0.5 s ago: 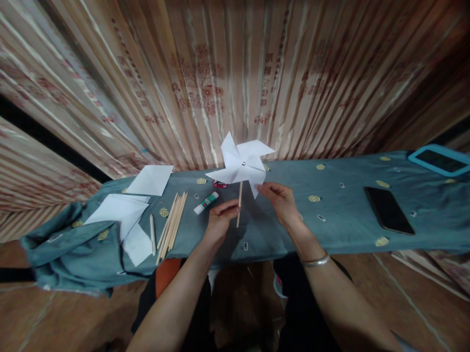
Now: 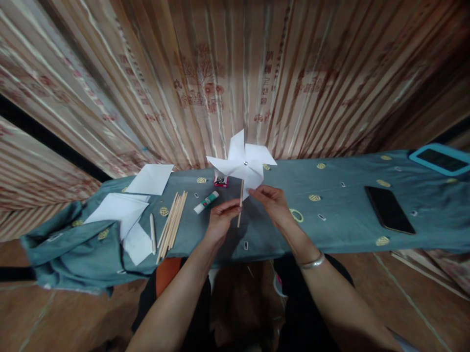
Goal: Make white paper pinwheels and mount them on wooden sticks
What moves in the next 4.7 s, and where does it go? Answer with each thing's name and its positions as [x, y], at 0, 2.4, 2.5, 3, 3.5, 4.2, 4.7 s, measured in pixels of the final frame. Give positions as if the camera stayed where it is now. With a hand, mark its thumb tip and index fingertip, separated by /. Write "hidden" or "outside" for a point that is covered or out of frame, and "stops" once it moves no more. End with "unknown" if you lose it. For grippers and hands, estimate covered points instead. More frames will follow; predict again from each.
white paper pinwheel on a wooden stick: [245, 168] [325, 170] stops
left hand: [243, 209]/[241, 201] [245, 210]/[244, 201] [245, 210]/[244, 201] [249, 215]/[250, 207] [253, 240]/[260, 242] [221, 234]/[224, 236] [148, 218]/[153, 214]
right hand: [248, 190]/[256, 201] [330, 181]/[336, 182] [330, 182]/[337, 183] [322, 180]/[325, 181] [244, 200]/[242, 203] [224, 209]/[222, 211] [223, 211]/[221, 214]

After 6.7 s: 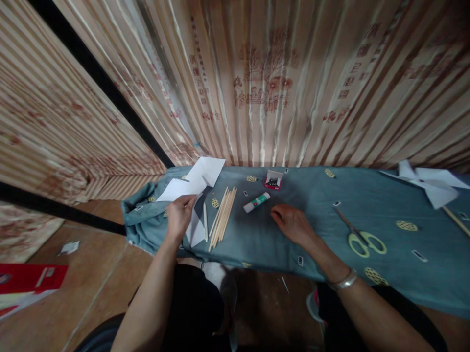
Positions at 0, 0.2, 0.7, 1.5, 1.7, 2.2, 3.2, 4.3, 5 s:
square white paper sheet: [194, 189] [217, 196] [284, 213] [293, 210] [293, 230] [293, 240] [302, 239] [293, 221] [286, 222]
left hand: [196, 198]/[198, 198] [212, 195]/[211, 194] [255, 197]/[251, 196] [273, 216]/[266, 211] [274, 227]/[269, 223] [276, 266]/[284, 240] [280, 229]/[278, 227] [282, 247]/[299, 237] [290, 269]/[290, 235]
right hand: [273, 213]/[270, 217] [274, 209]/[270, 208] [309, 198]/[299, 204] [301, 238]/[292, 219] [314, 243]/[299, 231] [311, 261]/[296, 251] [329, 249]/[312, 228] [305, 228]/[300, 222] [304, 227]/[300, 222]

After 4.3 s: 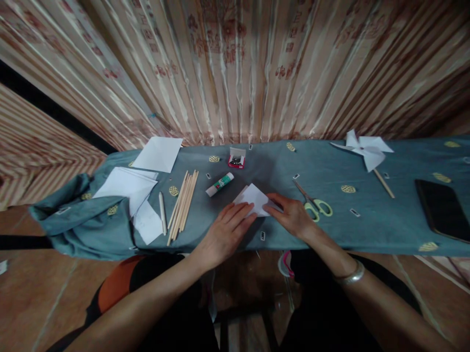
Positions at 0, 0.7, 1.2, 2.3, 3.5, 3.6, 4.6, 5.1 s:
square white paper sheet: [252, 202] [247, 204] [247, 205] [250, 207] [268, 213] [267, 214] [255, 227] [255, 225]
left hand: [243, 229]/[258, 217] [252, 247]/[252, 215] [253, 246]/[252, 214] [225, 251]/[223, 224] [253, 227]/[259, 224] [252, 226]/[257, 224] [239, 237]/[242, 233] [239, 234]/[244, 216]
right hand: [265, 206]/[262, 201] [264, 205]/[261, 201] [263, 205]/[261, 200] [285, 209]/[277, 201] [263, 253]/[258, 229] [267, 255]/[260, 224] [278, 231]/[276, 236] [275, 222]/[279, 230]

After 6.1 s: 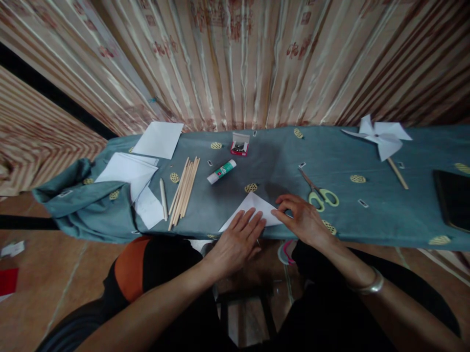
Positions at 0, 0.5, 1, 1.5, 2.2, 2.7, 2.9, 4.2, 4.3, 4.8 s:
square white paper sheet: [252, 213] [253, 213] [252, 214] [254, 212] [254, 216] [251, 214] [251, 214] [275, 189] [275, 188] [254, 163]
left hand: [259, 248]/[266, 221] [259, 250]/[266, 224] [258, 251]/[266, 223] [252, 246]/[265, 222] [211, 246]/[226, 226] [216, 248]/[224, 225] [216, 248]/[223, 225] [254, 194]/[248, 186] [251, 188]/[244, 180] [232, 164]/[227, 161]
right hand: [274, 210]/[279, 217] [274, 210]/[279, 216] [274, 209]/[279, 216] [267, 220]/[271, 206] [294, 219]/[288, 210] [275, 212]/[270, 206] [275, 207]/[273, 209] [322, 182]/[314, 178] [323, 185]/[318, 177] [315, 196]/[311, 188]

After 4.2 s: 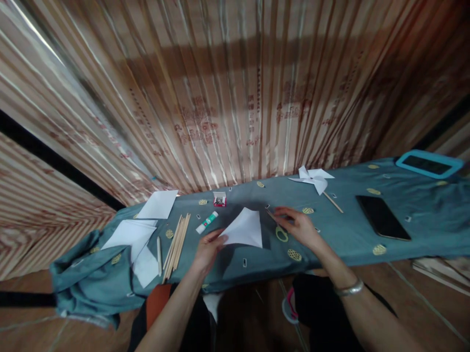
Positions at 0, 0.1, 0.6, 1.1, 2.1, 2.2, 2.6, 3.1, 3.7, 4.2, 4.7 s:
square white paper sheet: [245, 230] [244, 229] [225, 213] [219, 209] [211, 204] [213, 205] [210, 202] [211, 203] [220, 206] stops
scissors with light green handles: [279, 227] [279, 227] [280, 231] [280, 231] [242, 253] [243, 254] [242, 252] [242, 252] [243, 248] stops
left hand: [229, 236]/[226, 231] [226, 231]/[223, 227] [210, 216]/[209, 214] [201, 214]/[200, 212] [196, 212]/[193, 211] [199, 213]/[196, 211] [197, 212]/[194, 212] [198, 212]/[194, 212] [207, 214]/[204, 212] stops
right hand: [276, 219]/[272, 217] [282, 221]/[278, 216] [281, 231]/[278, 225] [287, 238]/[282, 228] [248, 266]/[237, 253] [246, 266]/[237, 252] [243, 263]/[239, 255] [242, 260]/[237, 252] [243, 256]/[238, 249] [241, 256]/[238, 249] [238, 257]/[238, 249]

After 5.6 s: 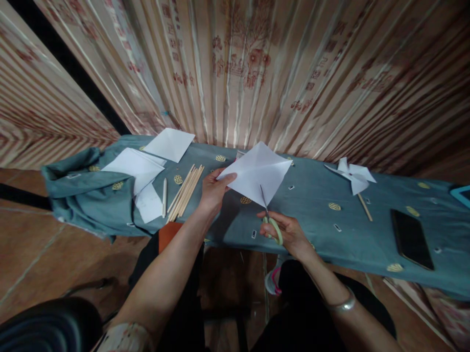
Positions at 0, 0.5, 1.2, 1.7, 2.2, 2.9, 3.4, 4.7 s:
square white paper sheet: [258, 172] [257, 172] [263, 176] [263, 177] [263, 176] [264, 177] [263, 176] [266, 205]
left hand: [239, 175]/[233, 172] [238, 174]/[232, 172] [243, 179]/[237, 176] [242, 179]/[238, 176] [242, 178]/[237, 175] [244, 180]/[239, 177] [243, 180]/[238, 177] [252, 196]/[247, 186]

